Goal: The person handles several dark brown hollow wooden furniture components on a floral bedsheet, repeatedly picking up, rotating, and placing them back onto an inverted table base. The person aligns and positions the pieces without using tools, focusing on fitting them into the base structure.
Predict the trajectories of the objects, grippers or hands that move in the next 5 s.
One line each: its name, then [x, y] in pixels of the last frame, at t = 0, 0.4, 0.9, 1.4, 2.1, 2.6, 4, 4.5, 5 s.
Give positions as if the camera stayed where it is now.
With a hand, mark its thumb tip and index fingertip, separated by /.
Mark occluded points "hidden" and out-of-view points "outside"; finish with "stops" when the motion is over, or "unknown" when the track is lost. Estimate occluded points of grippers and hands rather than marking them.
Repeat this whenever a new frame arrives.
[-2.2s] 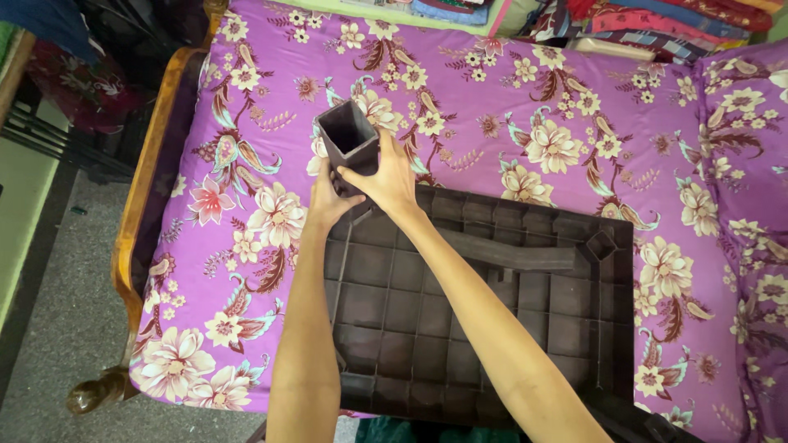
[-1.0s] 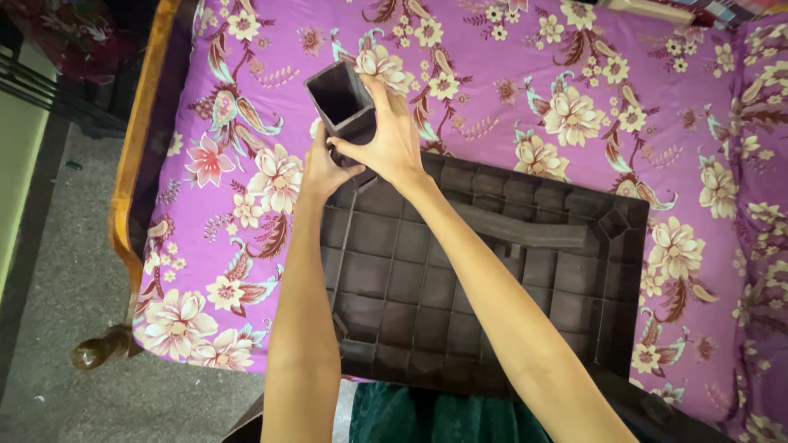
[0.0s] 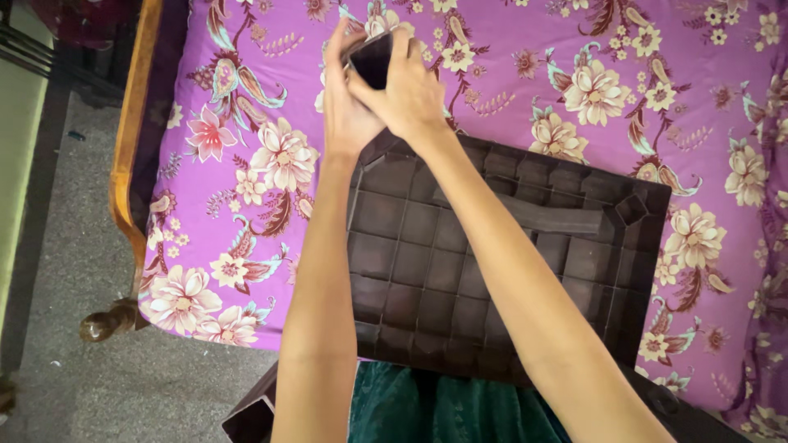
dark brown hollow table leg: [373, 96] [369, 94] [348, 100] [355, 102] [365, 102] [351, 94] [361, 90] [362, 100] [365, 105]
left hand: [402, 89]/[341, 28] [389, 78]/[359, 32] [355, 84]/[325, 45] [367, 85]/[337, 48] [369, 84]/[345, 49] [353, 74]/[327, 42] [343, 14]/[353, 9] [336, 24]/outside [344, 36]/outside
right hand: [348, 76]/[403, 27] [340, 78]/[390, 34] [305, 87]/[363, 43] [322, 91]/[373, 47] [328, 96]/[380, 50] [316, 84]/[362, 39] [358, 67]/[359, 22] [355, 68]/[365, 5] [360, 71]/[371, 7]

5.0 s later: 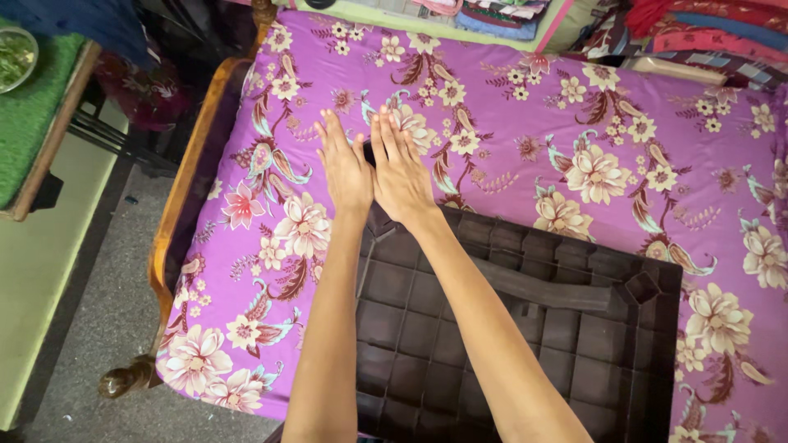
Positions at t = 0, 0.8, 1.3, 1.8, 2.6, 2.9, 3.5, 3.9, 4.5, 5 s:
dark brown hollow table leg: [376, 186] [376, 181] [377, 182] [376, 183] [384, 172] [379, 176] [359, 173] [366, 181] [372, 178] [372, 176]
left hand: [359, 135]/[329, 110] [362, 136]/[335, 110] [361, 134]/[338, 108] [363, 134]/[330, 101] [365, 120]/[339, 92] [361, 123]/[340, 96] [335, 120]/[312, 106] [342, 133]/[323, 116] [350, 128]/[331, 113] [350, 129]/[334, 114]
right hand: [372, 160]/[380, 115] [371, 156]/[379, 113] [371, 156]/[380, 113] [371, 155]/[375, 111] [379, 150]/[383, 106] [377, 153]/[381, 111] [354, 144]/[358, 106] [364, 160]/[367, 121] [372, 156]/[374, 117] [368, 151]/[372, 114]

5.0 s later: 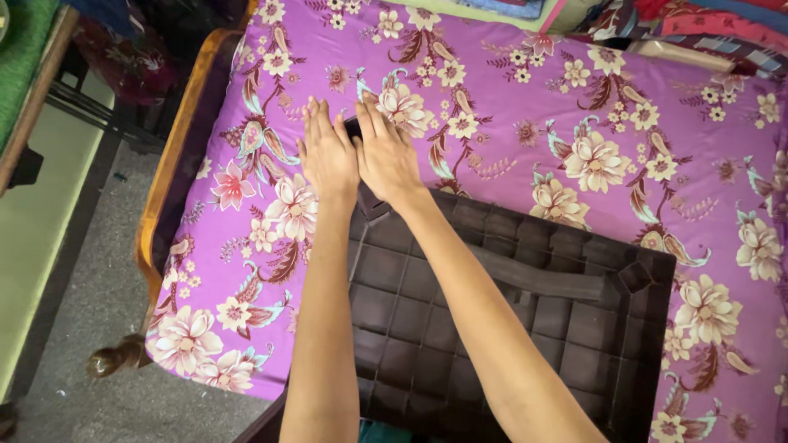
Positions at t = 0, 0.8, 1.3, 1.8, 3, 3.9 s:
dark brown hollow table leg: [363, 166] [369, 174] [361, 190] stops
left hand: [338, 118]/[321, 101] [363, 143]/[333, 110] [424, 157]/[407, 120] [495, 203]/[492, 167] [506, 269]/[516, 237] [491, 293]/[508, 265]
right hand: [357, 142]/[361, 103] [386, 159]/[393, 119] [445, 174]/[460, 136] [521, 218]/[542, 183] [551, 300]/[561, 260] [545, 305]/[543, 273]

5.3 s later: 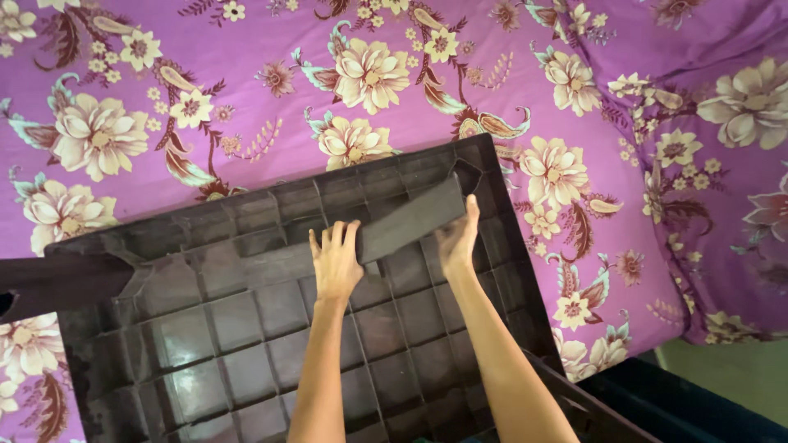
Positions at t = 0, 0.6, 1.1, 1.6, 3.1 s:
dark brown hollow table leg: [364, 241] [358, 219] [358, 190] [370, 206] [391, 251]
left hand: [347, 256]/[356, 221] [336, 249]/[330, 205] [335, 247]/[318, 191] [366, 297]/[336, 184] [409, 243]/[362, 201]
right hand: [476, 201]/[455, 194] [392, 194]/[394, 180] [389, 176]/[390, 163] [396, 179]/[396, 159] [395, 240]/[399, 189]

